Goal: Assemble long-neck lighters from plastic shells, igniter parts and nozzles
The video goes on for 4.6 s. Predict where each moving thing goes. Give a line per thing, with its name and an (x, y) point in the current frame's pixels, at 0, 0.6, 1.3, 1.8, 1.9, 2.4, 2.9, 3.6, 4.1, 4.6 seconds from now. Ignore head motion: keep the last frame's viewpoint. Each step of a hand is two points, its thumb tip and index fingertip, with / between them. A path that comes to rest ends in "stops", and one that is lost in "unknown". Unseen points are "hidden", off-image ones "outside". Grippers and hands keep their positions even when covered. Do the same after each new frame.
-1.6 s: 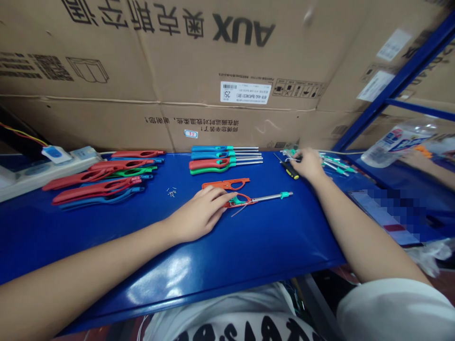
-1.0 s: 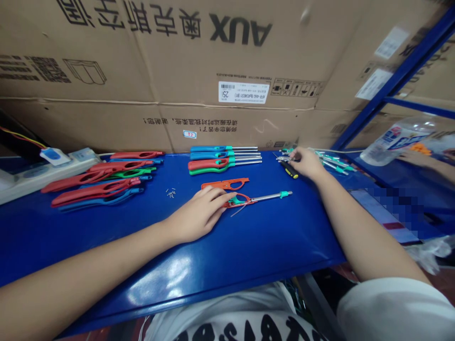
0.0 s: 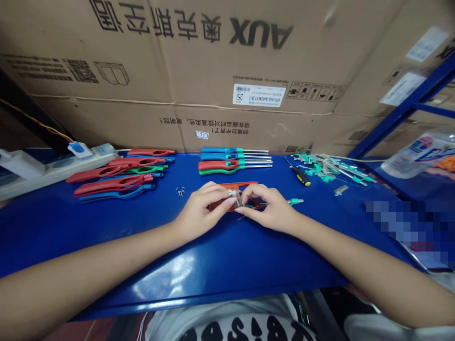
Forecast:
left hand: (234, 201)/(237, 201) (239, 209)/(237, 205) (234, 198)/(236, 199) (234, 197)/(236, 198) (235, 197)/(235, 198) (236, 203)/(235, 198) stops
right hand: (237, 210)/(244, 207) (242, 207)/(243, 205) (247, 222)/(243, 216) (248, 217)/(245, 217) (247, 215)/(245, 217) (244, 207)/(241, 207) (246, 205)/(240, 207) (245, 199)/(244, 201) stops

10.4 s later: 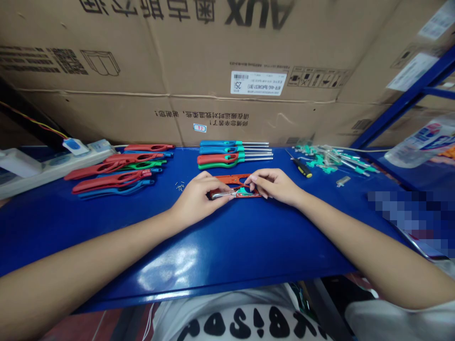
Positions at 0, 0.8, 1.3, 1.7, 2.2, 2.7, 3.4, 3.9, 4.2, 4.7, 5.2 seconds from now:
left hand: (233, 197)/(232, 193) (230, 194)/(230, 192) (229, 191)/(231, 192) (231, 195)/(232, 191) (231, 195)/(233, 193) (231, 194)/(234, 193) (233, 203)/(246, 196) (233, 205)/(248, 199) (232, 205)/(246, 197) (228, 194)/(238, 185) (230, 191)/(236, 179)
right hand: (249, 177)/(246, 185) (249, 179)/(246, 185) (249, 180)/(245, 185) (249, 179)/(246, 185) (248, 180)/(245, 184) (250, 202)/(236, 197) (253, 195)/(249, 192) (255, 193)/(249, 192) (257, 184)/(248, 185) (258, 181)/(259, 180) (256, 177)/(253, 175)

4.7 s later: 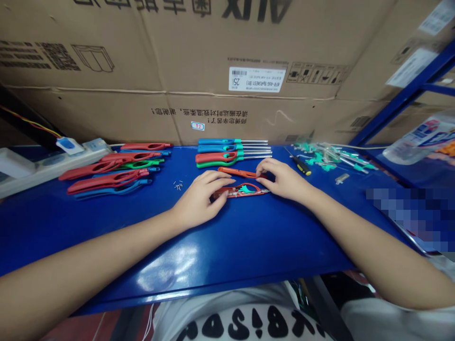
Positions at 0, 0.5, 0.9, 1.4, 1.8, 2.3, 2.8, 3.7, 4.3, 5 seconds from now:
red plastic shell cover half: (239, 172) (238, 182) (238, 188) (238, 190) (238, 190) (238, 191) (238, 191) (238, 196) (237, 190) (233, 190)
left hand: (227, 193)/(237, 183) (229, 190)/(235, 178) (231, 195)/(235, 185) (230, 197)/(235, 187) (229, 198)/(236, 187) (226, 200)/(235, 186) (233, 199)/(237, 190) (238, 206)/(235, 199) (236, 198)/(235, 197) (233, 197)/(236, 192)
right hand: (257, 179)/(258, 179) (255, 176)/(252, 174) (248, 194)/(246, 183) (247, 196)/(243, 186) (251, 197)/(243, 186) (252, 197)/(244, 187) (253, 195)/(247, 191) (248, 197)/(244, 196) (258, 193)/(254, 191) (257, 190)/(250, 173)

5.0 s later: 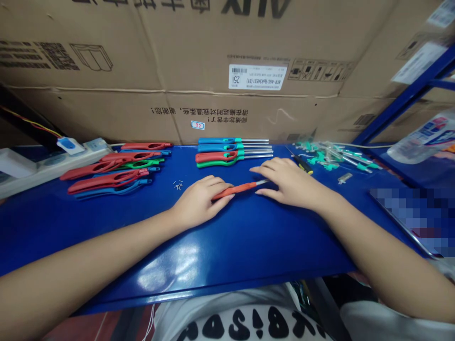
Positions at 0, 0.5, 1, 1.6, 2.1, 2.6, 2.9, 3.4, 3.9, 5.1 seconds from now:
red lighter body with metal nozzle: (241, 189) (235, 184) (240, 192) (240, 193) (237, 193) (243, 194) (253, 191) (256, 197) (251, 199) (255, 196)
red plastic shell cover half: (233, 189) (227, 186) (235, 192) (233, 194) (230, 194) (235, 195) (243, 191) (245, 197) (241, 199) (246, 196)
black and yellow screwdriver: (304, 165) (304, 165) (304, 165) (304, 165) (304, 165) (304, 165) (306, 157) (308, 149) (212, 171) (259, 163)
left hand: (233, 197)/(236, 191) (228, 192)/(229, 193) (229, 199)/(233, 190) (231, 199)/(236, 189) (226, 200)/(232, 191) (236, 204)/(238, 187) (233, 200)/(234, 187) (233, 205)/(238, 194) (234, 208)/(239, 198) (239, 204)/(236, 188)
right hand: (257, 190)/(251, 172) (278, 171)/(276, 173) (269, 190)/(273, 194) (256, 194)/(254, 190) (251, 192)/(250, 189) (257, 191)/(256, 190) (275, 177)/(276, 178) (304, 153)/(304, 150) (215, 169)/(214, 173) (267, 147)/(265, 157)

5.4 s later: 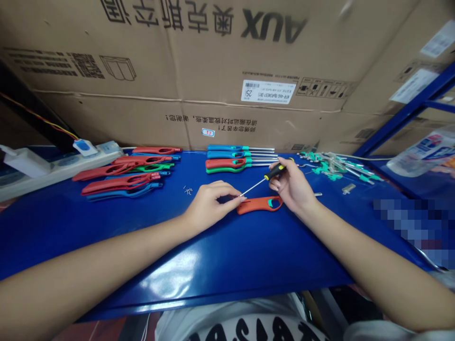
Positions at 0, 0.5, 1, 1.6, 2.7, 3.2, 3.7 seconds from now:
red lighter body with metal nozzle: (267, 203) (267, 203) (267, 203) (264, 204) (254, 205) (255, 205) (260, 205)
black and yellow screwdriver: (274, 172) (275, 172) (280, 166) (267, 166) (256, 170) (255, 172) (264, 175)
left hand: (244, 198)/(244, 199) (244, 200)/(244, 201) (244, 200)/(242, 201) (247, 205)/(244, 205) (243, 215)/(249, 204) (247, 216)/(244, 208) (248, 219)/(246, 211)
right hand: (277, 156)/(275, 167) (276, 155)/(273, 167) (263, 162)/(272, 144) (250, 182)/(255, 141) (248, 188)/(246, 145) (249, 186)/(242, 150) (249, 184)/(246, 155)

